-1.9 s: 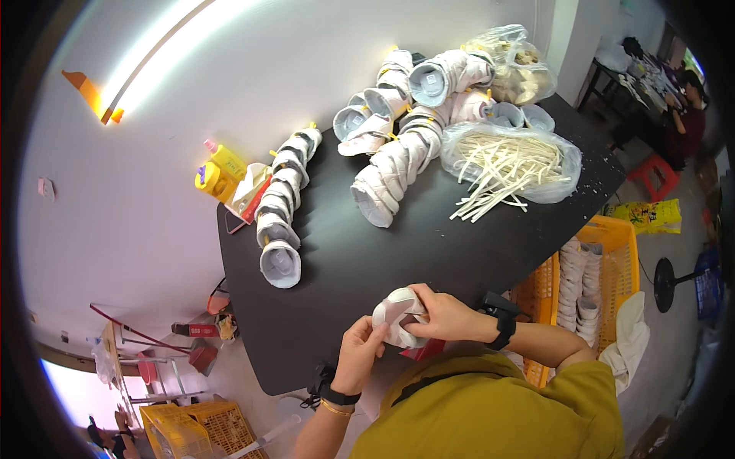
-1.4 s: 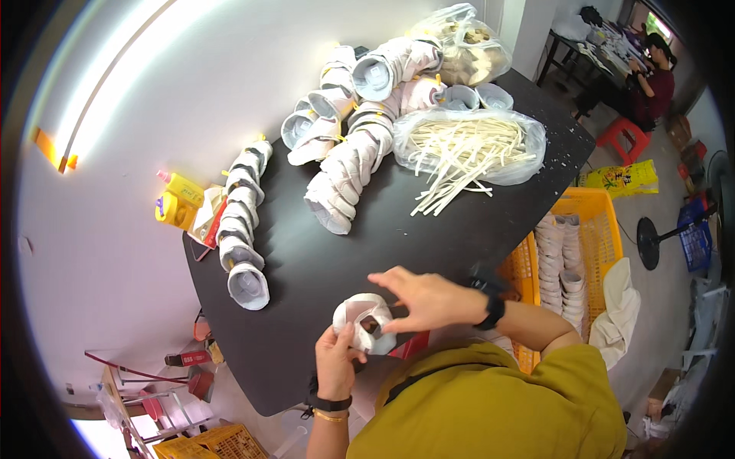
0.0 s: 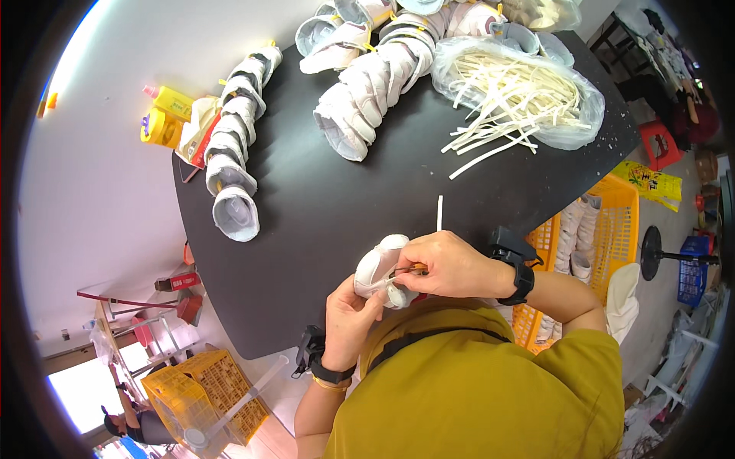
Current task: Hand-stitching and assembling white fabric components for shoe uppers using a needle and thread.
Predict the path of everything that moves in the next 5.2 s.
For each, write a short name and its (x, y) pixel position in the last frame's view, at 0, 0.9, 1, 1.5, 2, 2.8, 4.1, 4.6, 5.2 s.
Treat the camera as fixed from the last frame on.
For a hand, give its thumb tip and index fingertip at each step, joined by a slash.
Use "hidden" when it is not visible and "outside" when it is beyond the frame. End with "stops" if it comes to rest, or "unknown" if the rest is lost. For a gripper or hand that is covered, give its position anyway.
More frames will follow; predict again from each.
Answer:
white fabric shoe upper: (382, 270) (379, 267) (378, 266) (378, 269) (381, 267) (364, 257) (362, 285) (379, 298) (393, 303)
flat white elastic lace: (439, 225) (423, 232) (419, 239) (419, 240) (420, 234) (414, 228) (427, 226) (442, 236) (385, 289)
wooden-handled hook needle: (412, 270) (419, 271) (413, 274) (396, 284) hidden hidden hidden (393, 290) hidden
left hand: (385, 290)/(385, 280) (375, 284)/(376, 271) (376, 282)/(377, 270) (377, 284)/(378, 272) (374, 283)/(374, 266) (361, 275)/(364, 258) (360, 310)/(368, 290) (383, 323)/(394, 308) (384, 322)/(394, 315)
right hand: (402, 280)/(409, 274) (412, 284)/(412, 271) (419, 298)/(411, 286) (408, 290)/(408, 287) (405, 291)/(411, 288) (371, 282)/(375, 283) (399, 302)/(400, 294) (387, 298)/(376, 291) (388, 280)/(387, 277)

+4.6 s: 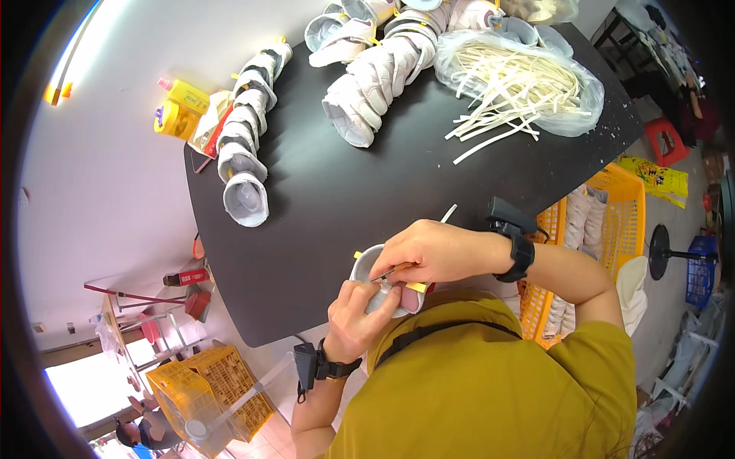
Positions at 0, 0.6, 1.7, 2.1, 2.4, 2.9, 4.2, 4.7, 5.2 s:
white fabric shoe upper: (385, 281) (398, 286) (409, 293) (403, 292) (385, 270) (374, 255) (377, 274) (379, 272) (388, 279)
flat white elastic lace: (446, 216) (390, 270) (399, 274) (396, 267) (420, 277) (387, 240) (380, 268) (378, 269) (396, 267)
wooden-handled hook needle: (397, 270) hidden (411, 268) (410, 260) (409, 261) (407, 262) (406, 280) (410, 280) (420, 271)
left hand: (388, 307)/(399, 289) (389, 306)/(399, 297) (390, 305)/(400, 294) (383, 304)/(390, 290) (373, 288)/(372, 281) (370, 273)/(375, 262) (377, 287)/(367, 258) (379, 290)/(376, 271) (393, 298)/(390, 275)
right hand: (392, 277)/(381, 270) (393, 260)/(393, 258) (400, 295)/(400, 292) (395, 278)/(394, 279) (422, 223)/(415, 224) (398, 272)/(381, 273) (401, 290)/(389, 270) (407, 284)/(399, 271) (408, 288)/(405, 283)

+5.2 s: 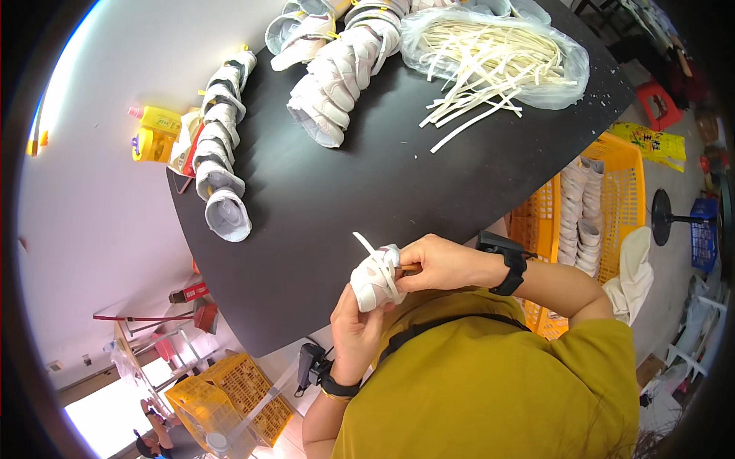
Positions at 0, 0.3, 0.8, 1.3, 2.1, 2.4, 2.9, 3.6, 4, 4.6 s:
white fabric shoe upper: (376, 280) (369, 283) (365, 286) (370, 280) (366, 270) (363, 271) (359, 274) (360, 275) (353, 260) (349, 252)
flat white elastic lace: (382, 267) (365, 277) (361, 285) (351, 285) (369, 282) (366, 285) (369, 290) (370, 290) (359, 272) (350, 259)
wooden-handled hook needle: (408, 269) (401, 278) (388, 285) (385, 273) (399, 280) (399, 280) (379, 296) (379, 292) hidden hidden
left hand: (382, 299)/(377, 276) (388, 300)/(376, 279) (386, 302)/(379, 284) (376, 298)/(376, 286) (357, 291)/(359, 273) (363, 293)/(359, 274) (358, 291)/(350, 275) (362, 296)/(354, 283) (349, 272)/(348, 273) (346, 267)/(346, 262)
right hand: (396, 287)/(394, 282) (387, 288)/(388, 281) (388, 289)/(387, 280) (378, 284)/(376, 264) (388, 289)/(393, 284) (386, 287)/(394, 284) (395, 302)/(388, 288) (393, 299)/(384, 289) (387, 284)/(393, 281) (370, 280)/(378, 274)

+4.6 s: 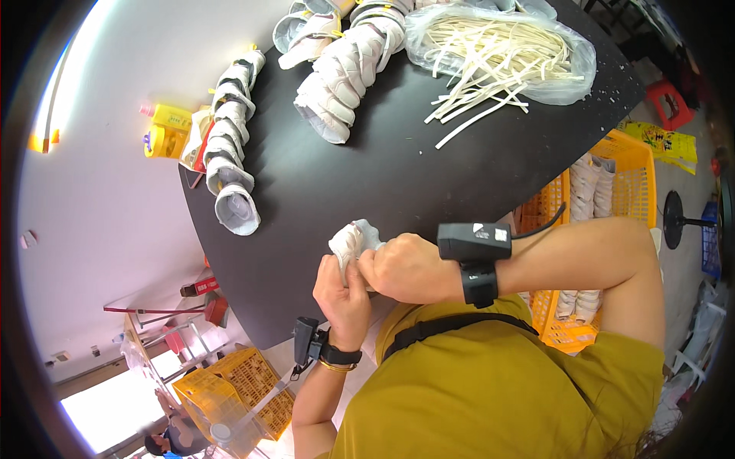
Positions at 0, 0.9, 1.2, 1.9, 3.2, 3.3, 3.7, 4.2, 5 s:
white fabric shoe upper: (354, 246) (363, 258) (361, 268) (398, 275) (370, 268) (371, 268) (378, 268) (380, 267) (365, 269)
flat white elastic lace: (355, 252) (379, 274) (369, 278) (388, 275) (374, 269) (377, 269) (384, 281) (384, 277) (379, 283)
wooden-handled hook needle: hidden (388, 233) (380, 256) (381, 245) (411, 277) (406, 270) (403, 280) (406, 274) (387, 283)
left hand: (351, 261)/(351, 256) (356, 288)/(362, 275) (368, 295)/(378, 287) (376, 288)/(379, 282) (366, 272)/(371, 261) (371, 274)/(375, 262) (380, 283)/(382, 267) (386, 282)/(384, 265) (367, 280)/(360, 264)
right hand: (375, 274)/(382, 268) (401, 255)/(390, 246) (382, 274)/(374, 269) (384, 272)/(387, 267) (395, 279)/(395, 268) (390, 278)/(390, 267) (397, 287)/(408, 283) (400, 284)/(416, 282) (405, 289)/(405, 284)

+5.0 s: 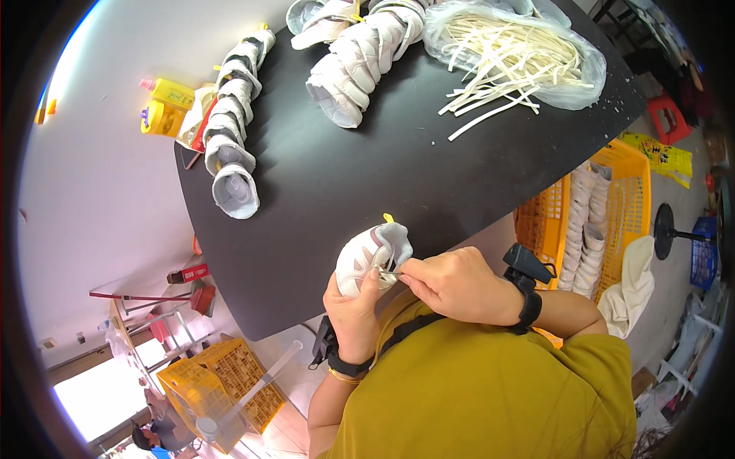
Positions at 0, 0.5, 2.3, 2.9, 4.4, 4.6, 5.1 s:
flat white elastic lace: (385, 273) (381, 274) (380, 270) (383, 270) (379, 257) stops
wooden-handled hook needle: (394, 273) (388, 270) (410, 252) (412, 255) stops
left hand: (373, 270)/(366, 254) (370, 273)/(361, 256) (364, 267)/(360, 246) (366, 266)/(365, 247) (381, 281)/(377, 264) (382, 279)/(375, 263) (382, 272)/(374, 257)
right hand: (412, 280)/(412, 275) (403, 277)/(410, 277) (404, 257)/(412, 254) (399, 282)/(400, 288) (389, 267)/(383, 267) (390, 266)/(384, 266) (390, 266)/(387, 261)

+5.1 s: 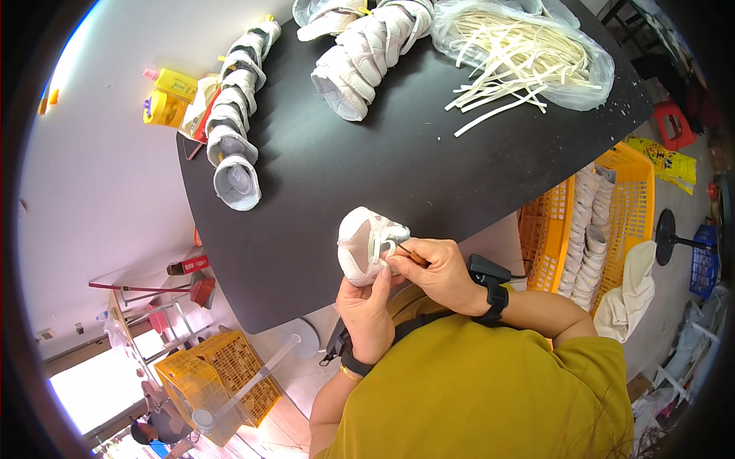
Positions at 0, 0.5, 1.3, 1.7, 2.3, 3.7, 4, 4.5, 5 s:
white fabric shoe upper: (369, 244) (360, 246) (351, 245) (354, 250) (351, 246) (367, 252) (409, 275) (374, 247) (383, 248)
flat white elastic lace: (380, 250) (371, 248) (369, 238) (371, 242) (363, 249) (374, 254) (376, 254) (380, 255) (384, 255)
wooden-handled hook needle: (413, 256) (394, 271) hidden hidden (369, 281) (411, 267) (407, 264) (401, 258) (396, 252)
left hand: (383, 268)/(376, 253) (373, 270)/(364, 254) (357, 270)/(360, 260) (359, 273)/(361, 267) (357, 269)/(355, 259) (365, 277)/(369, 263) (392, 305)/(402, 291) (353, 274)/(360, 246) (373, 269)/(370, 244)
right hand: (392, 263)/(388, 257) (408, 275)/(402, 271) (379, 267)/(380, 271) (383, 276)/(385, 288) (380, 277)/(388, 282) (416, 273)/(413, 266) (431, 252)/(410, 238) (411, 286)/(406, 279) (406, 259)/(407, 252)

